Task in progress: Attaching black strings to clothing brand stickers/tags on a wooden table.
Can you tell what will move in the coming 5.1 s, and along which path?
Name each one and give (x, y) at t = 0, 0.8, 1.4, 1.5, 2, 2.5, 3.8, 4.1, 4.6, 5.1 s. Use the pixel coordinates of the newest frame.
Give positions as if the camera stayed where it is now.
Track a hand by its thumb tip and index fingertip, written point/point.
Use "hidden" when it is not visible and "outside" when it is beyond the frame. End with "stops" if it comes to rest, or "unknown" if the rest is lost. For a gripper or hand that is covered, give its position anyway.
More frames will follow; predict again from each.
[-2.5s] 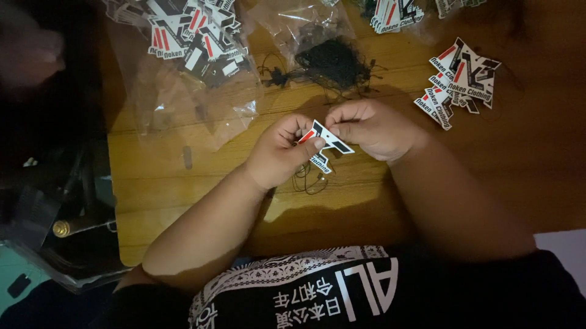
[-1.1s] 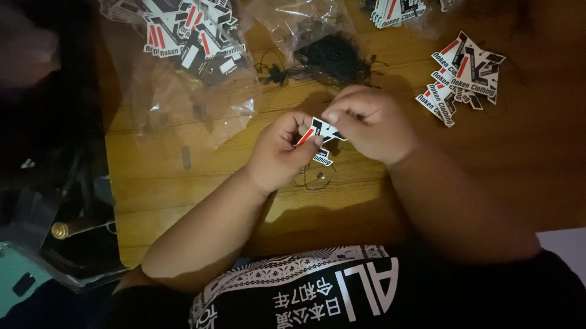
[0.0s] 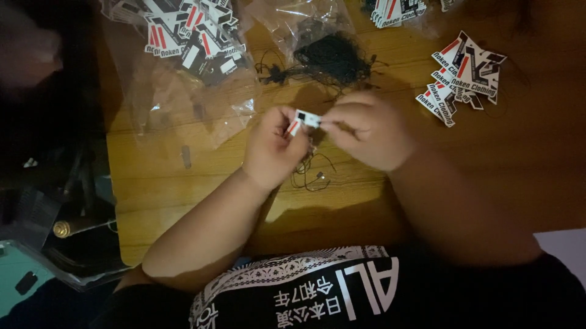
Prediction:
white Noken Clothing logo tag: (305, 124) (309, 136) (311, 137) (310, 141) (302, 139) (411, 89) (434, 88) stops
left hand: (304, 130)/(299, 123) (306, 140)/(301, 133) (309, 142)/(302, 135) (315, 142)/(304, 133) (311, 131)/(301, 125) (296, 118)/(296, 118) (309, 135)/(310, 131) (303, 130)/(305, 135) (292, 129)/(299, 132) (303, 136)/(304, 140)
right hand: (325, 124)/(323, 125) (332, 115)/(327, 116) (328, 120)/(325, 121) (323, 128)/(321, 128) (322, 137)/(317, 132) (469, 80)/(483, 68) (332, 107)/(329, 103) (385, 57)/(378, 66) (368, 77)/(364, 79) (349, 88)/(353, 48)

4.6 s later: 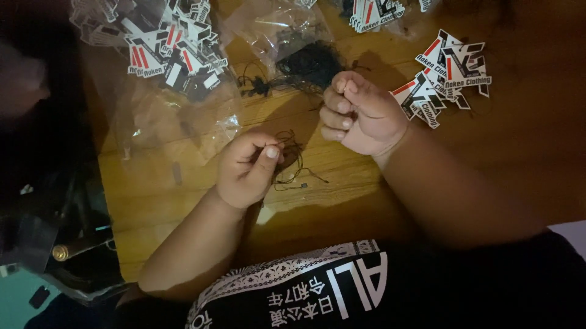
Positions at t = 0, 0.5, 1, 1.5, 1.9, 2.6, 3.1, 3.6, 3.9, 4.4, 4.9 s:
black tag string: hidden hidden hidden hidden hidden hidden hidden (295, 147) (338, 116) (338, 155) (339, 154)
left hand: (273, 145)/(281, 147) (285, 150)/(286, 154) (294, 153)/(294, 164) (296, 154)/(297, 166) (298, 155)/(299, 167) (300, 156)/(301, 162) (295, 154)/(294, 163) (289, 147)/(290, 155) (262, 138)/(264, 144) (212, 104)/(202, 93) (220, 102)/(198, 91)
right hand: (346, 88)/(342, 89) (329, 99)/(329, 60) (336, 97)/(334, 80) (321, 109)/(323, 107) (316, 113)/(316, 108) (313, 127)/(317, 119) (341, 110)/(322, 60) (301, 141)/(298, 141) (367, 105)/(372, 120) (343, 129)/(346, 134) (326, 138)/(321, 140)

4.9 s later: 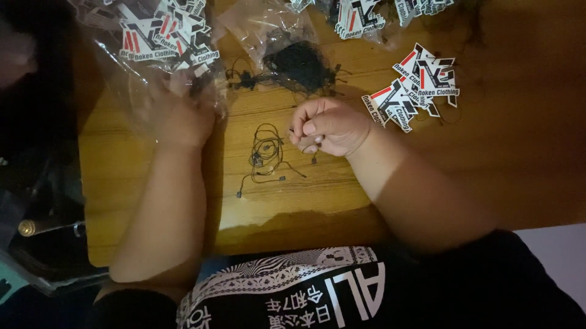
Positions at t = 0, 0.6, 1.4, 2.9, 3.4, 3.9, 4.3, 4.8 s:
white Noken Clothing logo tag: hidden (194, 87) (277, 138) (285, 142) stops
black tag string: (316, 148) (312, 148) (303, 142) (302, 148) (301, 148) (299, 148) (298, 148) hidden
left hand: (207, 92)/(186, 79) (194, 103)/(193, 112) (271, 128)/(275, 130) (277, 132)/(276, 137) (278, 131)/(277, 135) (276, 131)/(274, 134) (276, 129)/(272, 134) (276, 131)/(263, 141)
right hand: (304, 131)/(300, 134) (297, 132)/(289, 126) (290, 112)/(286, 101) (285, 125)/(285, 128) (283, 125)/(283, 130) (287, 124)/(279, 126) (277, 134)/(279, 127) (335, 56)/(330, 62)

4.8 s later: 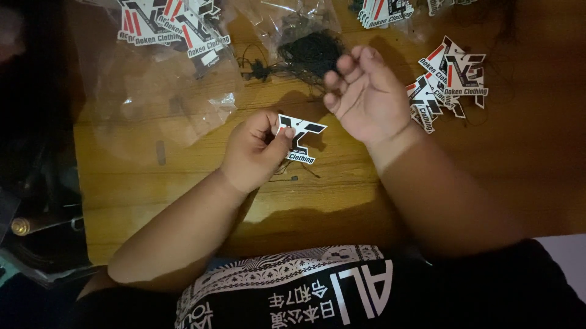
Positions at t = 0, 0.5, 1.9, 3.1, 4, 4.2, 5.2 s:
white Noken Clothing logo tag: (299, 138) (286, 134) (406, 104) stops
white logo tag with black back: hidden hidden hidden (207, 69) (219, 89) (228, 116) (271, 149)
black tag string: hidden hidden hidden (293, 153) (293, 146) (296, 146) (317, 106)
left hand: (290, 130)/(277, 140) (275, 123)/(279, 123) (290, 149)/(284, 149) (212, 81)/(217, 72) (214, 91)/(202, 107) (224, 116)/(202, 110) (268, 140)/(263, 126)
right hand: (361, 51)/(356, 58) (301, 139)/(302, 121) (289, 179)/(291, 133) (293, 147)/(319, 157) (295, 143)/(306, 152) (294, 132)/(302, 144) (334, 94)/(338, 109)

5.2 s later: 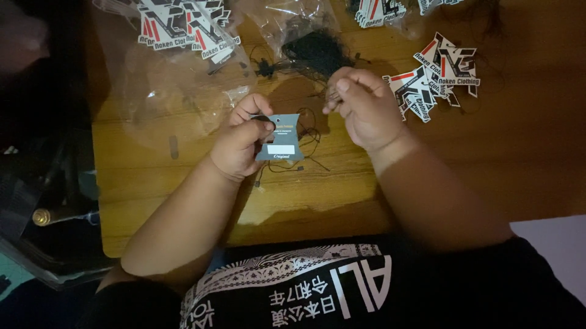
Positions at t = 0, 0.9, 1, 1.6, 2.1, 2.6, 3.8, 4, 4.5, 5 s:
white logo tag with black back: (280, 137) (284, 146) (286, 136) (294, 130) (298, 140) (300, 136) (304, 131) (300, 128) (302, 128) (303, 135)
black tag string: (322, 95) (326, 99) hidden hidden hidden hidden hidden hidden hidden (301, 127)
left hand: (277, 128)/(272, 116) (280, 135)/(282, 123) (280, 129)/(285, 112) (294, 132)/(294, 115) (299, 139)/(295, 121) (299, 134)/(282, 108) (308, 136)/(301, 114) (301, 127)/(296, 109) (302, 131)/(290, 106) (295, 122)/(293, 115)
right hand: (338, 83)/(342, 97) (383, 74)/(392, 91) (363, 91)/(364, 96) (301, 123)/(300, 120) (307, 122)/(305, 122) (308, 122)/(322, 125) (313, 121)/(323, 119) (315, 114)/(309, 108) (300, 131)/(300, 106) (301, 135)/(297, 113)

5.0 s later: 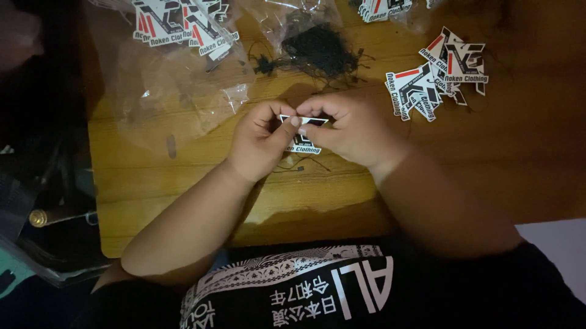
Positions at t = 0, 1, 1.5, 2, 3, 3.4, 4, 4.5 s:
white logo tag with black back: (303, 133) (308, 142) (299, 140) (297, 147) (285, 128) (283, 121) (286, 130) (288, 139)
black tag string: (301, 125) (312, 108) (308, 105) (294, 110) (297, 118) (302, 124) (297, 118) (304, 122)
left hand: (295, 120)/(293, 112) (307, 138)/(308, 130) (293, 122)/(295, 125) (302, 131)/(299, 125) (294, 122)/(288, 119) (290, 118)/(275, 104) (295, 130)/(278, 118) (299, 140)/(280, 126)
right hand: (301, 133)/(297, 110) (357, 67)/(361, 80) (321, 102)/(323, 92) (307, 118)/(299, 113) (305, 117)/(302, 120) (305, 127)/(302, 125) (308, 125)/(301, 117) (310, 113)/(306, 112)

